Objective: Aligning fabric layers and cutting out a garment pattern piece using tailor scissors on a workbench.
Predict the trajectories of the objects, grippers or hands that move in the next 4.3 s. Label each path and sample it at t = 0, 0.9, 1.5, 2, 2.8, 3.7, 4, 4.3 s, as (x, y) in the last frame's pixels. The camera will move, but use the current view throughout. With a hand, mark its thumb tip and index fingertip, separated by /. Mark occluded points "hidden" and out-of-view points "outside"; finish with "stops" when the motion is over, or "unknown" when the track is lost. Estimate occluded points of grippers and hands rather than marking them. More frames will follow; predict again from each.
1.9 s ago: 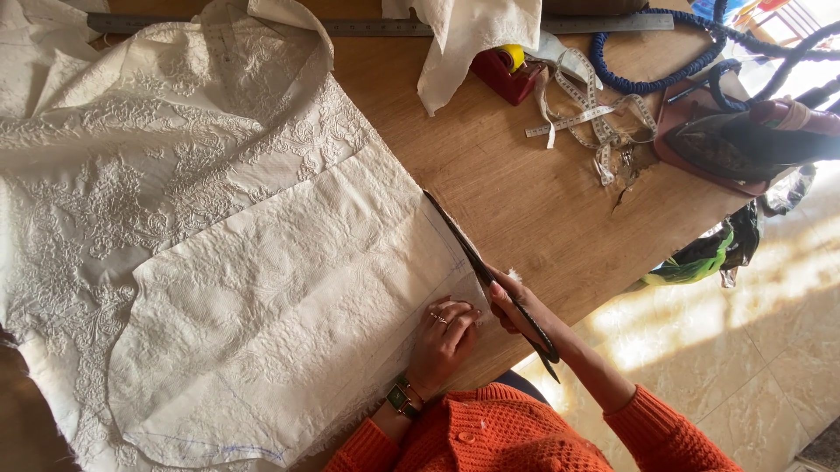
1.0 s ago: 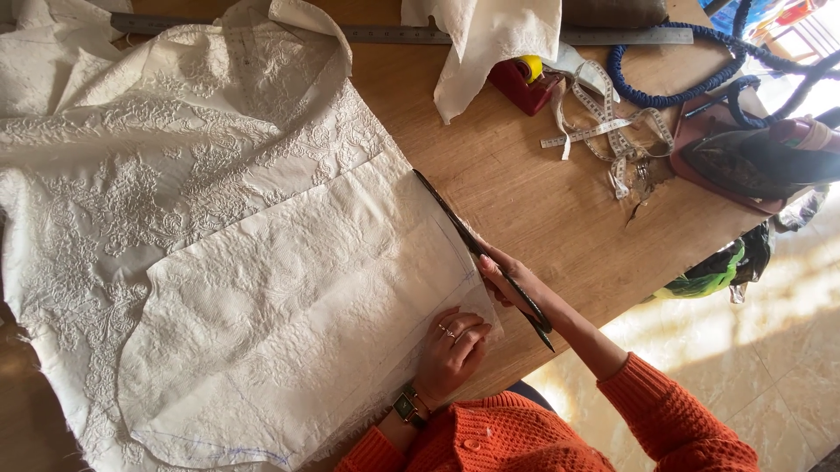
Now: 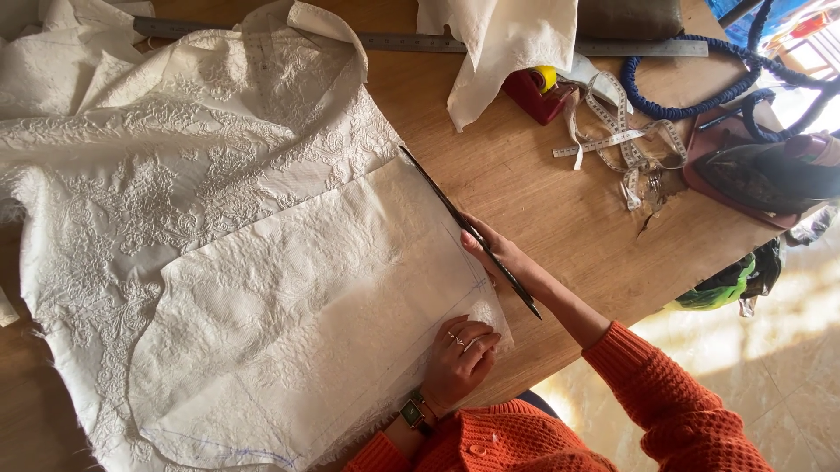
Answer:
large black tailor scissors: (470, 232) (583, 314) (601, 251) (573, 235) (558, 232) (526, 265) (514, 276) (503, 277)
left hand: (493, 342)/(498, 336) (518, 349)/(502, 323) (508, 319)/(510, 307) (512, 316)/(514, 308) stops
right hand: (462, 233)/(459, 213) (606, 321)/(564, 306) (627, 251)/(586, 254) (598, 230)/(560, 238) (585, 233)/(545, 233) (546, 262)/(555, 256) (529, 278)/(524, 280) (497, 257)/(508, 257)

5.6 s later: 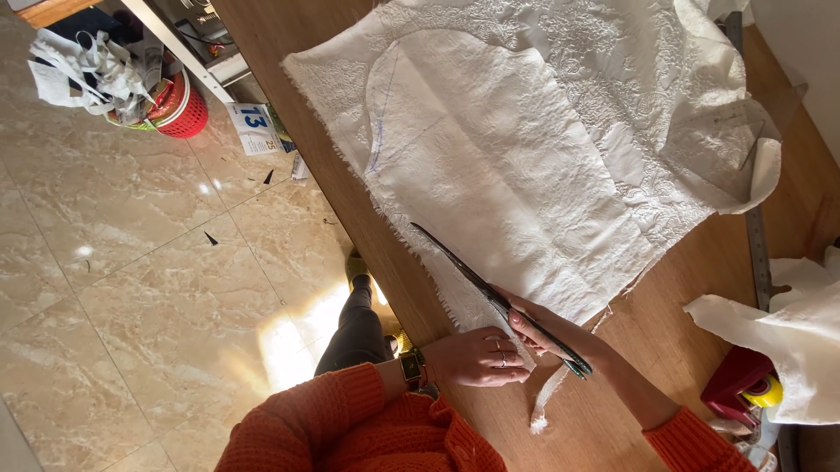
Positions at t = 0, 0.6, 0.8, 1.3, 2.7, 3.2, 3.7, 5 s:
large black tailor scissors: (500, 303) (478, 283) (475, 283) (463, 271) (554, 347) hidden hidden (338, 265)
left hand: (518, 380)/(523, 374) (519, 376)/(526, 377) (519, 377)/(526, 378) (518, 384)/(529, 381) (505, 366)/(515, 353) (378, 216)/(387, 205) (350, 179)/(374, 159) (348, 174)/(373, 142)
right hand: (506, 311)/(491, 290) (482, 294)/(467, 267) (476, 293)/(459, 268) (462, 282)/(449, 253) (581, 392)/(536, 373) unknown

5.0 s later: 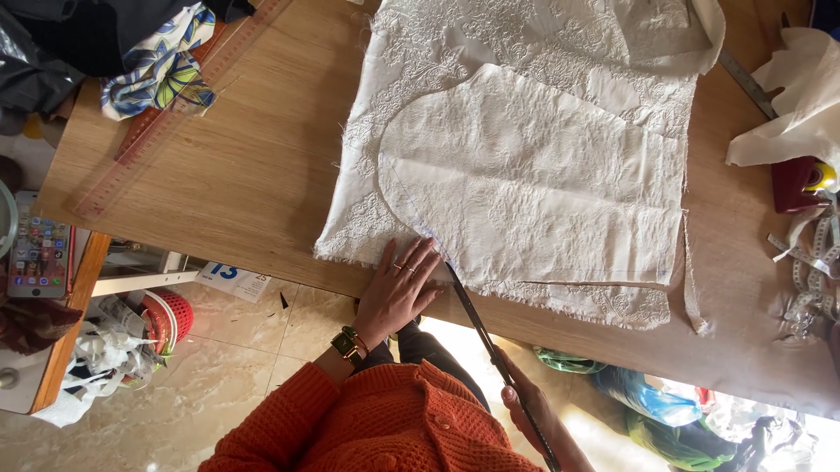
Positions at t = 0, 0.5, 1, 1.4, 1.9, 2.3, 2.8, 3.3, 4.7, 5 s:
large black tailor scissors: (499, 361) (499, 348) (497, 325) (501, 317) (498, 299) (489, 291) (477, 285) (457, 277) (384, 273) (373, 261)
left hand: (441, 290)/(440, 251) (441, 288)/(433, 250) (431, 269)/(416, 222) (428, 264)/(413, 221) (427, 262)/(403, 219) (418, 257)/(398, 228) (418, 255)/(396, 226) (406, 248)/(392, 222) (328, 184)/(329, 154) (323, 183)/(326, 152)
right hand: (506, 389)/(498, 348) (507, 364)/(487, 333) (508, 341)/(479, 324) (512, 328)/(487, 302) (507, 307)/(476, 293) (499, 303)/(469, 283) (484, 295)/(460, 269) (462, 283)/(439, 264) (387, 281)/(376, 267) (373, 267)/(372, 247)

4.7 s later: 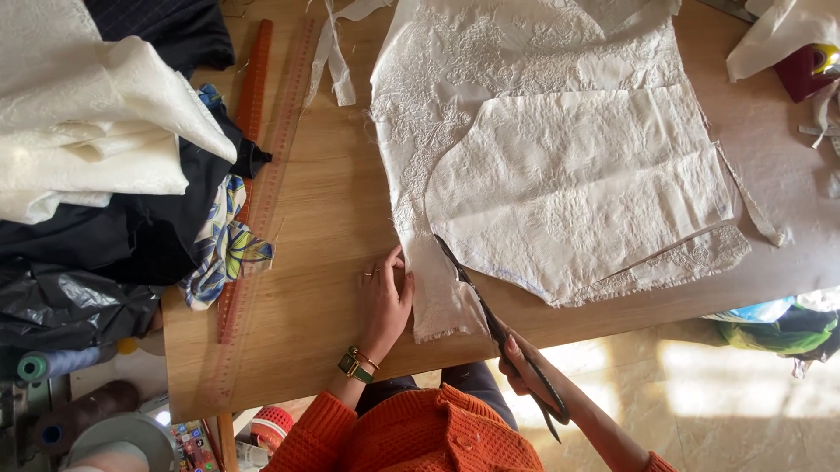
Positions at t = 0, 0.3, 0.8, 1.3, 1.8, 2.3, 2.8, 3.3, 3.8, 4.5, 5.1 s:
large black tailor scissors: (496, 330) (484, 325) (470, 321) (456, 313) (446, 305) (448, 299) (587, 366) (767, 395) (798, 288) (820, 193) (834, 107)
left hand: (410, 274)/(401, 249) (405, 275)/(397, 248) (402, 275)/(393, 249) (399, 274)/(389, 249) (398, 275)/(388, 249) (398, 273)/(387, 247) (424, 277)/(412, 257) (695, 318)/(693, 279) (731, 186)/(723, 144) (740, 133)/(714, 96) (743, 138)/(724, 99)
right hand: (508, 338)/(481, 325) (492, 333)/(470, 309) (476, 327)/(458, 302) (461, 317)/(444, 297) (448, 307)/(442, 288) (453, 299)/(435, 282) (615, 392)/(566, 347) (802, 410)/(731, 386) outside/(771, 299) outside/(792, 205) outside/(805, 124)

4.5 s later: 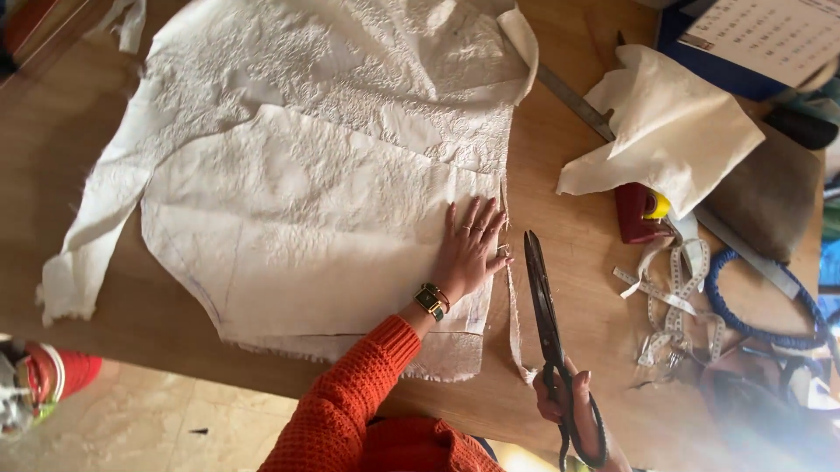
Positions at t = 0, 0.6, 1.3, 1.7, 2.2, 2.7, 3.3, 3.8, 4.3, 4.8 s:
large black tailor scissors: (554, 357) (604, 271) (592, 196) (584, 185) (588, 180) (576, 194) (558, 189) (533, 183) (518, 176) (501, 174)
left hand: (513, 258)/(504, 209) (512, 265)/(506, 216) (516, 262)/(505, 205) (516, 258)/(505, 198) (516, 258)/(505, 199) (495, 217)/(480, 172) (464, 195)/(445, 159) (426, 173)/(406, 148) (423, 172)/(402, 144) (421, 170)/(389, 140)
right hand: (585, 373)/(536, 357) (632, 264)/(581, 278) (619, 195)/(611, 230) (599, 196)/(578, 200) (600, 184)/(570, 184) (600, 201)/(582, 203) (575, 180)/(572, 205) (554, 182)/(544, 206) (529, 173)/(530, 203) (506, 172)/(492, 181)

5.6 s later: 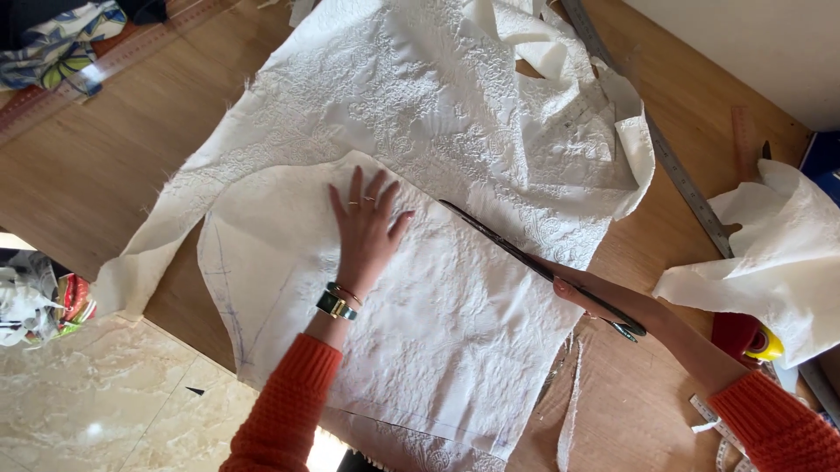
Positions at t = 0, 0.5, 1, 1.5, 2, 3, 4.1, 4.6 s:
large black tailor scissors: (543, 271) (516, 257) (475, 230) (457, 217) (459, 216) (437, 209) hidden hidden
left hand: (416, 216)/(399, 187) (403, 212)/(383, 176) (401, 210)/(372, 170) (403, 215)/(363, 162) (405, 216)/(362, 162) (402, 215)/(357, 157) (259, 344)/(248, 315) (165, 319)/(150, 284)
right hand: (545, 278)/(527, 257) (517, 256)/(498, 240) (465, 233)/(454, 209) (452, 222)/(443, 201) (455, 211)/(450, 203) (426, 205)/(417, 188) unknown

